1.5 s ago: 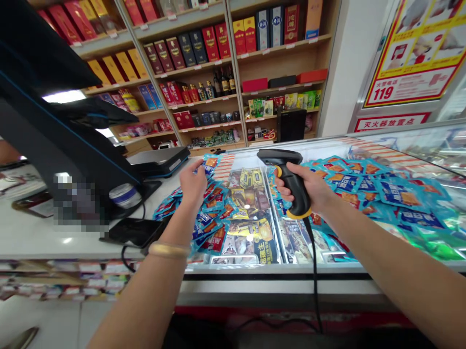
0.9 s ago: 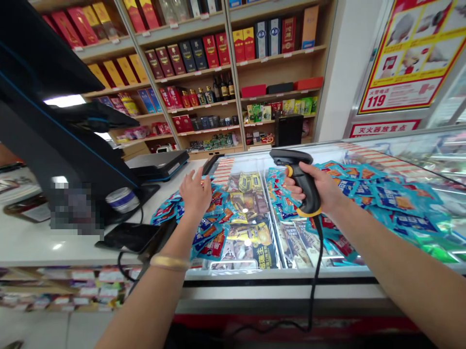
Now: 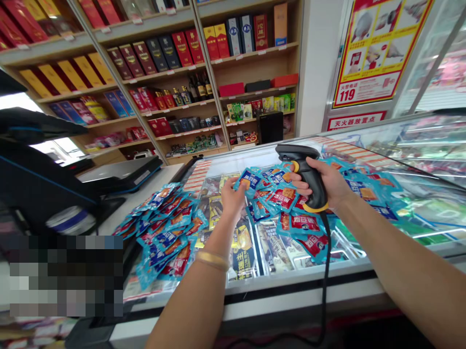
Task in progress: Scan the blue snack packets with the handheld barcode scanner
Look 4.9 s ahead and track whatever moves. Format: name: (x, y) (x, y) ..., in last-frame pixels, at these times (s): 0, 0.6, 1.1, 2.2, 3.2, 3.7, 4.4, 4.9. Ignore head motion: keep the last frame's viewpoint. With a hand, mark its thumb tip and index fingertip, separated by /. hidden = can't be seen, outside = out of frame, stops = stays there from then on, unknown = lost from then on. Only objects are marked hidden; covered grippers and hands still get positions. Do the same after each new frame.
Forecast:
black and yellow barcode scanner: (309, 173) (300, 182) (300, 183) (298, 182) (265, 183) (317, 175) (309, 186) (308, 184)
blue snack packet: (248, 180) (238, 170) (237, 176) (233, 172) hidden hidden hidden hidden
blue snack packet: hidden hidden hidden hidden hidden (286, 195) (255, 177) (252, 175)
left hand: (245, 184)/(240, 177) (236, 177)/(238, 174) (237, 175)/(230, 184) (227, 177)/(231, 168) (198, 193)/(187, 176) (292, 207)/(282, 187) (245, 176)/(256, 181) (243, 176)/(252, 174)
right hand: (302, 160)/(296, 168) (294, 171)/(289, 178) (293, 172)/(287, 178) (289, 171)/(286, 180) (257, 172)/(252, 180) (310, 164)/(307, 174) (302, 174)/(296, 182) (300, 174)/(294, 182)

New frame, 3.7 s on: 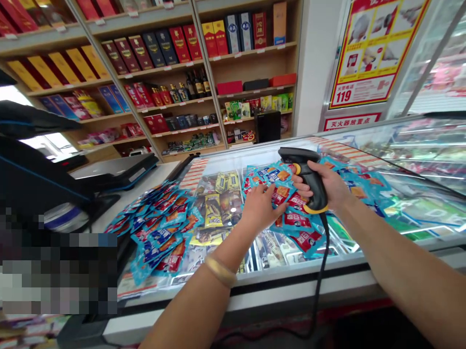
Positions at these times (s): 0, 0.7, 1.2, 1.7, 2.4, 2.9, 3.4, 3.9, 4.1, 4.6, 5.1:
black and yellow barcode scanner: (309, 174) (302, 184) (301, 183) (231, 190) (285, 171) (311, 172) (305, 177) (298, 188) (297, 192) (294, 183) (217, 197)
blue snack packet: (280, 194) (250, 175) (247, 174) (163, 185) (159, 193) hidden hidden hidden hidden hidden hidden
blue snack packet: hidden (272, 198) (272, 198) (272, 198) (272, 198) (273, 196) (249, 181) (235, 175) (233, 175) (215, 169) (161, 192)
left hand: (286, 205)/(276, 185) (240, 175)/(251, 179) (239, 174)/(248, 173) (164, 194)/(162, 182) (168, 194)/(158, 187) (272, 203)/(262, 181) (246, 180)/(254, 182) (224, 177)/(242, 174) (222, 177)/(239, 173) (210, 175)/(215, 165) (172, 200)/(166, 189)
right hand: (303, 164)/(301, 173) (295, 173)/(290, 180) (294, 173)/(288, 180) (224, 179)/(222, 189) (279, 159)/(272, 166) (303, 159)/(298, 167) (298, 164)/(293, 174) (289, 176)/(286, 184) (286, 181)/(283, 189) (285, 171)/(280, 178) (210, 186)/(205, 195)

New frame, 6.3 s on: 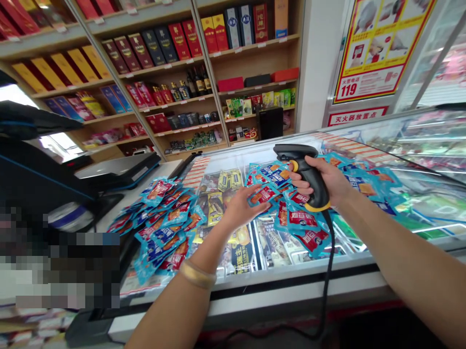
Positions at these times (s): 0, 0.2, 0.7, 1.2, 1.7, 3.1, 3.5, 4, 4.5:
black and yellow barcode scanner: (307, 172) (304, 179) (300, 188) (299, 188) (257, 188) (306, 166) (305, 169) (296, 181) (294, 179)
blue snack packet: (262, 196) (240, 183) (228, 178) (227, 178) (168, 181) (148, 225) stops
blue snack packet: hidden (262, 207) (262, 207) (262, 207) hidden (262, 204) (252, 186) (237, 179) (235, 176)
left hand: (267, 202)/(262, 186) (232, 176)/(245, 181) (216, 176)/(233, 174) (217, 175)/(233, 174) (183, 190)/(173, 172) (268, 217)/(266, 194) (252, 193)/(252, 196) (242, 178)/(241, 185) (237, 179)/(237, 171)
right hand: (301, 158)/(297, 169) (295, 165)/(290, 173) (288, 177)/(286, 186) (289, 177)/(286, 186) (246, 176)/(244, 186) (298, 155)/(293, 163) (296, 157)/(290, 165) (286, 168)/(285, 177) (285, 166)/(282, 174)

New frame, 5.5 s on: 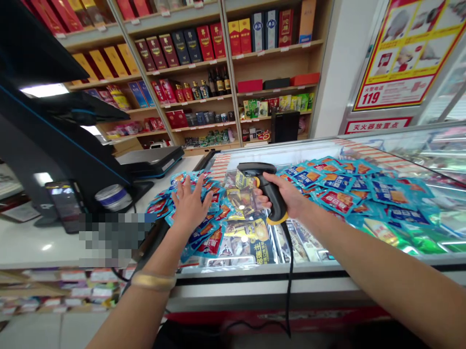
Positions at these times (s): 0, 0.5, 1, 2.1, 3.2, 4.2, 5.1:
black and yellow barcode scanner: (269, 187) (353, 163) (350, 167) (311, 175) (338, 162) (356, 170) (342, 181)
blue snack packet: (218, 189) (192, 198) (192, 198) hidden hidden hidden hidden
blue snack packet: hidden hidden (287, 171) (241, 159) (194, 194) stops
blue snack packet: hidden hidden hidden hidden hidden (283, 181) (275, 175)
left hand: (211, 191)/(202, 176) (300, 182)/(290, 162) (290, 172)/(287, 166) (240, 170)/(237, 155) (260, 177)/(248, 160) (282, 185)/(284, 193) (277, 179)/(276, 171)
right hand: (262, 175)/(259, 183) (347, 151)/(340, 157) (342, 154)/(337, 162) (303, 164)/(299, 171) (330, 152)/(324, 157) (350, 158)/(342, 166) (332, 169)/(328, 175)

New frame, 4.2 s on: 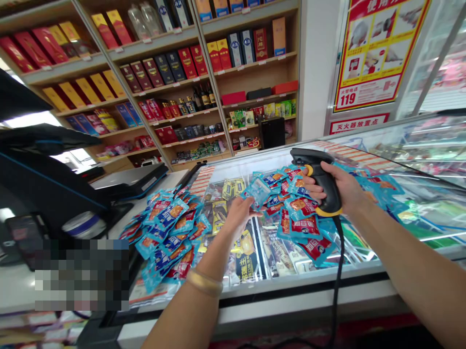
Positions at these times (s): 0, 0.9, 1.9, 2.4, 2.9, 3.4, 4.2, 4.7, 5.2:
black and yellow barcode scanner: (323, 175) (310, 188) (245, 197) (323, 173) (320, 177) (316, 182) (312, 185) (242, 196) (259, 189)
blue snack packet: (257, 192) (249, 186) (202, 200) (178, 207) (178, 207) (178, 207) (178, 207) hidden hidden
blue snack packet: hidden hidden hidden hidden (276, 187) (259, 182) (256, 178) (177, 192) hidden
left hand: (257, 196)/(259, 204) (251, 190)/(252, 182) (203, 204)/(194, 188) (272, 192)/(261, 176) (279, 191)/(275, 181) (257, 185)/(263, 187) (248, 180)/(257, 188) (178, 196)/(182, 188) (199, 197)/(196, 184)
right hand: (315, 164)/(309, 172) (299, 177)/(296, 183) (237, 186)/(234, 194) (316, 162)/(310, 168) (312, 165)/(308, 174) (307, 170)/(305, 179) (304, 173)/(301, 182) (235, 185)/(231, 193) (252, 178)/(249, 185)

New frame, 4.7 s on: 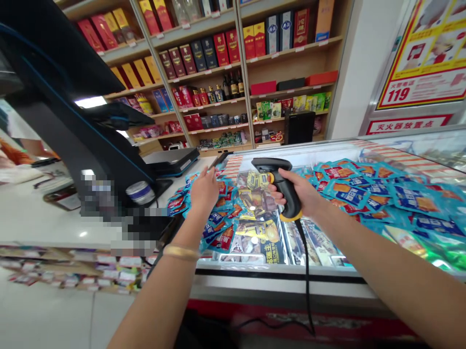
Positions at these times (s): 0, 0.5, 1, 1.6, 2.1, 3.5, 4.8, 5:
black and yellow barcode scanner: (283, 183) (301, 179) (360, 176) (350, 188) (351, 187) (355, 175) (341, 189) (341, 187)
blue snack packet: hidden hidden (295, 183) (272, 174) (273, 174) hidden hidden hidden
blue snack packet: hidden hidden hidden hidden hidden (305, 187) (271, 172) (271, 172)
left hand: (217, 177)/(219, 170) (235, 180)/(232, 168) (302, 197)/(300, 181) (268, 171)/(270, 174) (275, 174)/(276, 174) (314, 193)/(303, 180) (264, 174)/(274, 167) (263, 173)/(276, 167)
right hand: (277, 172)/(273, 179) (294, 167)/(291, 174) (352, 165)/(347, 171) (340, 176)/(336, 184) (340, 175)/(336, 183) (346, 162)/(340, 169) (329, 178)/(328, 187) (331, 175)/(327, 184)

